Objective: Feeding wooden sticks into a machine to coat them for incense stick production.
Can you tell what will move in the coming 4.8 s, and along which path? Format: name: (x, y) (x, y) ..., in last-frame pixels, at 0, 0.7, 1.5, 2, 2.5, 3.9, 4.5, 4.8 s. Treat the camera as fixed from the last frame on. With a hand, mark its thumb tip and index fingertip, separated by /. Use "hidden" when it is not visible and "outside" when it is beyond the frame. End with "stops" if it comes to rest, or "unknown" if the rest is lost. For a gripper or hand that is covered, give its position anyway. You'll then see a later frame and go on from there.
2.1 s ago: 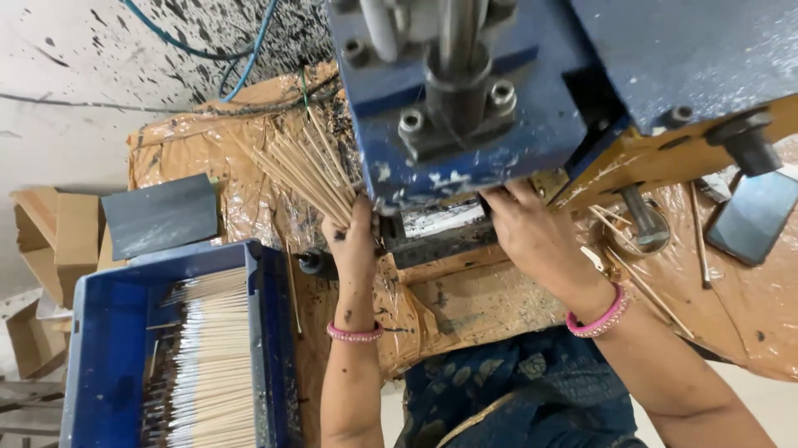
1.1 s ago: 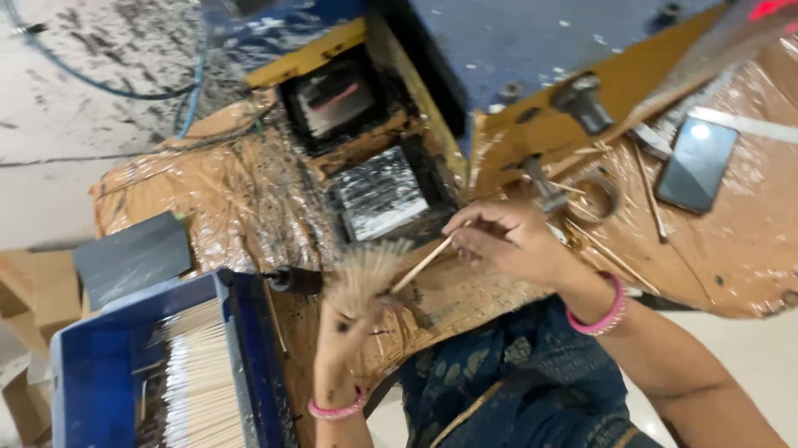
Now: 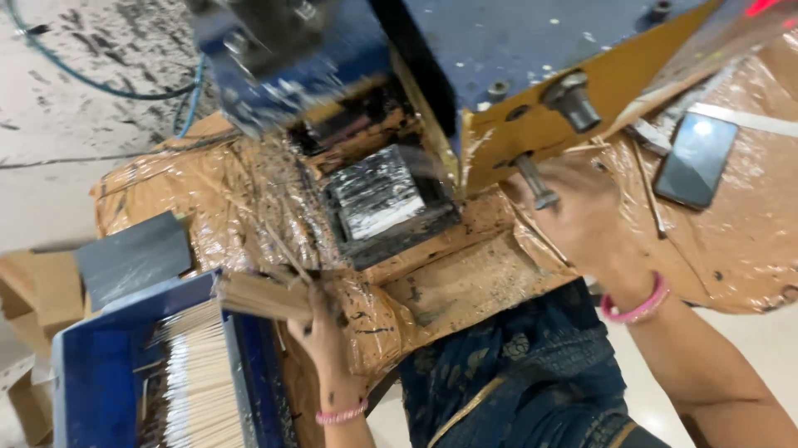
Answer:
bundle of wooden sticks: (268, 295) (257, 220) (315, 295) (367, 271) (271, 197) (280, 190) (321, 278) (296, 341)
wooden stick: hidden (365, 211) (430, 174) hidden hidden hidden hidden hidden
wooden stick: hidden hidden hidden hidden hidden (381, 198) (397, 224) hidden
left hand: (315, 291)/(314, 287) (313, 222)/(319, 220) (345, 298)/(341, 281) (376, 300)/(383, 294) (324, 219)/(323, 224) (327, 211)/(331, 228) (340, 290)/(340, 286) (344, 327)/(343, 337)
right hand: (538, 194)/(524, 181) (429, 208)/(401, 196) (521, 187)/(528, 191) (450, 251)/(442, 241) (449, 204)/(423, 174) (449, 197)/(412, 179) (482, 220)/(468, 201) (552, 173)/(550, 160)

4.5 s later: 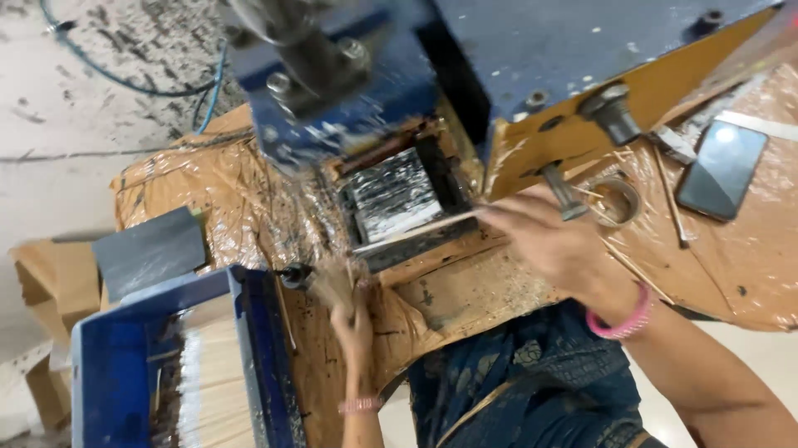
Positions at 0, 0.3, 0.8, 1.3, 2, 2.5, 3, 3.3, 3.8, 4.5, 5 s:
bundle of wooden sticks: (334, 284) (309, 347) (272, 225) (290, 197) (405, 282) (292, 199) (347, 280) (338, 332) (257, 220) (285, 238) (417, 282)
wooden stick: hidden hidden (389, 225) (396, 207) hidden hidden hidden hidden hidden hidden hidden
wooden stick: hidden hidden hidden hidden (450, 264) (400, 203) (411, 227) hidden hidden hidden hidden
wooden stick: hidden hidden hidden hidden hidden hidden hidden hidden (368, 220) (395, 224) hidden
left hand: (353, 296)/(352, 293) (356, 334)/(356, 344) (327, 231)/(335, 243) (336, 219)/(346, 230) (409, 302)/(411, 293) (345, 223)/(347, 235) (359, 285)/(356, 270) (364, 314)/(374, 317) (312, 234)/(319, 252) (325, 243)/(335, 231) (412, 295)/(415, 287)
right hand: (503, 229)/(490, 211) (571, 184)/(570, 171) (449, 219)/(426, 219) (459, 195)/(453, 189) (473, 267)/(458, 245) (470, 200)/(440, 178) (499, 221)/(478, 204) (556, 197)/(558, 186) (434, 208)/(411, 204) (489, 215)/(462, 205) (486, 267)/(472, 238)

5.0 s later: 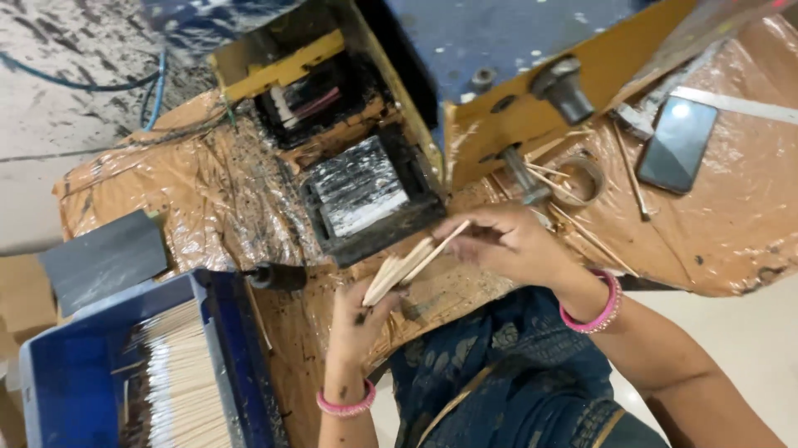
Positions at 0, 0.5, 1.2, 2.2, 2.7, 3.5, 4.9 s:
bundle of wooden sticks: (393, 274) (241, 200) (272, 320) (248, 192) (293, 304) (240, 193) (218, 226)
wooden stick: (434, 253) (356, 200) hidden hidden hidden hidden hidden
left hand: (389, 287)/(391, 279) (304, 214)/(304, 223) (315, 316)/(315, 307) (306, 211)/(309, 222) (322, 308)/(314, 286) (296, 214)/(304, 236) (282, 235)/(293, 248)
right hand: (460, 255)/(444, 226) (421, 196)/(399, 175) (557, 149)/(557, 158) (437, 191)/(416, 166) (538, 188)/(517, 168) (425, 189)/(391, 180) (415, 195)/(384, 194)

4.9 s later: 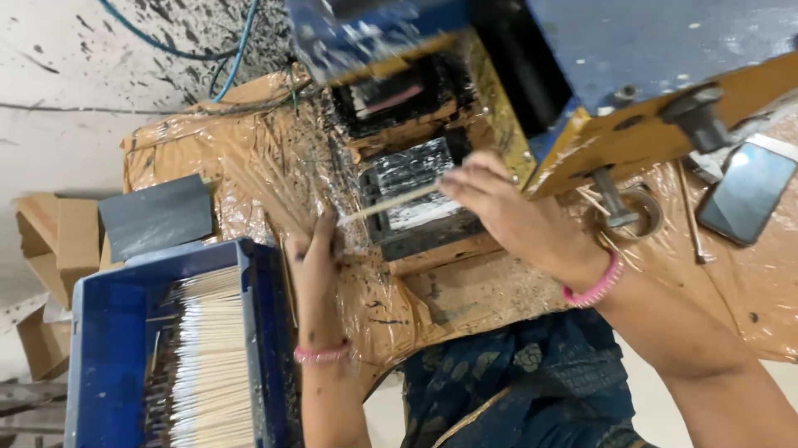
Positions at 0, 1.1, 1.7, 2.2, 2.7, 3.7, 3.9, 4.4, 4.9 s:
bundle of wooden sticks: (274, 199) (373, 283) (291, 168) (305, 210) (397, 248) (300, 186) (329, 275) (408, 272) (290, 178)
wooden stick: hidden hidden hidden hidden hidden (401, 177) (458, 183) hidden hidden
wooden stick: hidden hidden hidden hidden hidden hidden hidden (450, 249) (400, 184)
left hand: (331, 217)/(339, 231) (363, 297)/(371, 290) (351, 196)/(354, 207) (332, 217)/(348, 202) (394, 278)/(396, 268) (347, 209)/(363, 214) (354, 282)/(357, 267) (401, 291)/(404, 294) (346, 195)/(349, 208)
right hand: (472, 196)/(442, 190) (554, 206)/(557, 204) (476, 181)/(453, 160) (481, 182)/(469, 173) (518, 223)/(526, 214) (471, 169)/(462, 163) (550, 191)/(541, 187) (477, 250)/(466, 233) (464, 189)/(454, 168)

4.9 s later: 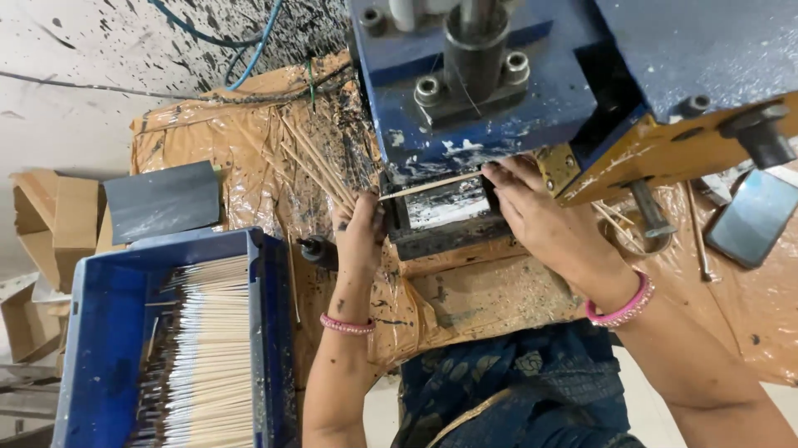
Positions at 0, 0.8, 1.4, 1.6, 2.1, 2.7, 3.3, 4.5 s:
bundle of wooden sticks: (319, 168) (311, 252) (330, 154) (330, 156) (314, 232) hidden hidden hidden
wooden stick: hidden hidden (424, 187) (429, 183) (495, 160) hidden hidden hidden
wooden stick: hidden hidden hidden hidden hidden (339, 209) (336, 167) (430, 185)
left hand: (372, 191)/(374, 204) (342, 269)/(359, 271) (369, 192)/(372, 206) (368, 189)/(372, 209) (329, 245)/(337, 235) (366, 236)/(375, 244) (373, 188)/(375, 194) (365, 194)/(373, 211)
right hand: (497, 197)/(489, 175) (615, 204)/(620, 201) (496, 193)/(473, 175) (498, 199)/(482, 168) (594, 192)/(602, 196) (502, 229)/(489, 214) (500, 181)/(485, 156) (506, 191)/(484, 167)

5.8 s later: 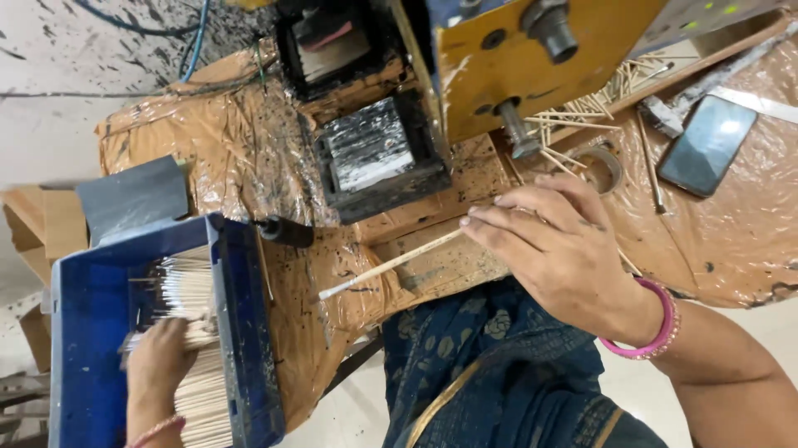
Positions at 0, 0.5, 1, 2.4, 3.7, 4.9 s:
thick bundle of wooden sticks: (185, 331) (247, 319) (275, 315) (244, 235) (273, 140) (244, 145)
wooden stick: (397, 261) (409, 251) hidden hidden hidden hidden
left hand: (192, 350)/(185, 327) (299, 301)/(277, 291) (348, 309)/(339, 297) (311, 241)/(307, 230) (336, 176)/(333, 170) (314, 178)/(312, 171)
right hand: (493, 239)/(469, 217) (503, 231)/(482, 211) (592, 126)/(592, 114) (497, 170)/(483, 157) (477, 156)/(439, 123) (461, 155)/(436, 138)

